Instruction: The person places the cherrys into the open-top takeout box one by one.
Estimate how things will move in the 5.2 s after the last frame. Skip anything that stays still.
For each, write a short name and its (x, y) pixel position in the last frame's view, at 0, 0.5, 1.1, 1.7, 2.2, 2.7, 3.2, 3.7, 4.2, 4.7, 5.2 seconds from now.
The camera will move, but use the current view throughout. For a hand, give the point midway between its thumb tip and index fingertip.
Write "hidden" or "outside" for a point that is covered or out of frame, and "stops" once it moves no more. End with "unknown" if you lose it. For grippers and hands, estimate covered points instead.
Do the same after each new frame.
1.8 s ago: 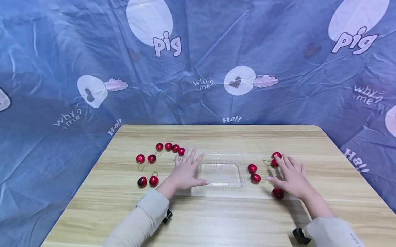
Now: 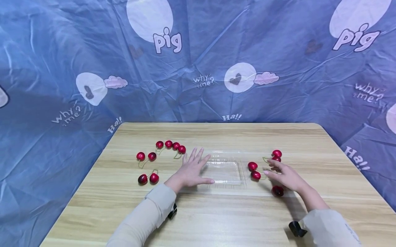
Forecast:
pair of red cherries: (254, 172) (254, 172) (254, 172) (254, 171) (254, 171) (255, 171) (257, 172) (259, 169) (260, 166) (255, 164) (247, 163)
right hand: (271, 167) (272, 168) (272, 170) (272, 172) (272, 172) (274, 170) (277, 169) (279, 167) (279, 164) (276, 162) (266, 160)

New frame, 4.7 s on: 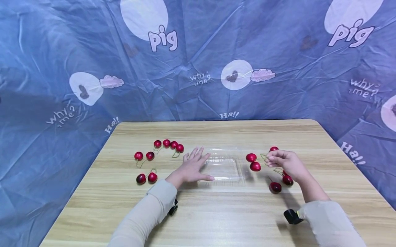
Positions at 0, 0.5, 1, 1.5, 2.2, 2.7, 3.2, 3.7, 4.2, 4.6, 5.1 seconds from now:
pair of red cherries: (253, 162) (245, 161) (236, 162) (228, 164) (217, 167) (213, 168) (211, 171) (209, 171) stops
right hand: (273, 159) (264, 157) (254, 158) (245, 160) (233, 163) (227, 164) (224, 166) (223, 168) (222, 170) (221, 170) (223, 166)

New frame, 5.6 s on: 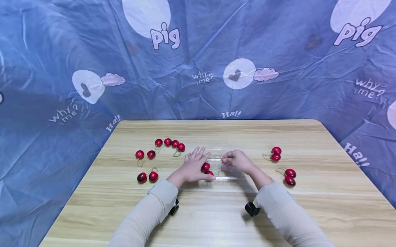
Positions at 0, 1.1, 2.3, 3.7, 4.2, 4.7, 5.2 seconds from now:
right hand: (227, 162) (245, 160) (264, 164) (275, 171) (274, 175) (274, 179) (274, 180)

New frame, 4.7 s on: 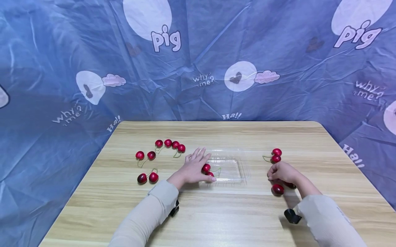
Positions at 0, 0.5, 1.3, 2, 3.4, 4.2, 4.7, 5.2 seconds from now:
single red cherry: (277, 189) (277, 189) (273, 190) (266, 186) (259, 176) (247, 171) (239, 169) (232, 166)
right hand: (274, 180) (274, 181) (275, 179) (276, 175) (271, 167) (262, 162) (255, 161) (249, 160)

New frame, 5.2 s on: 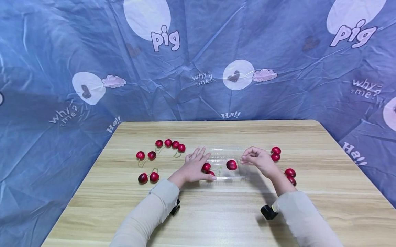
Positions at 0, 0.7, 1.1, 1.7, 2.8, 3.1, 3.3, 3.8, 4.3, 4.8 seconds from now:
single red cherry: (232, 165) (225, 162) (221, 162) (216, 160) (211, 161) stops
right hand: (248, 159) (241, 157) (238, 157) (231, 156) (226, 158) (224, 158) (223, 159) (223, 158) (226, 158) (229, 156)

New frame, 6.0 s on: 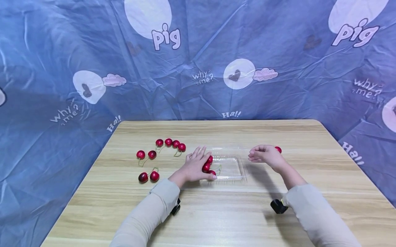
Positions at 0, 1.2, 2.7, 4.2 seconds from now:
right hand: (256, 154) (275, 160) (288, 162) (289, 172)

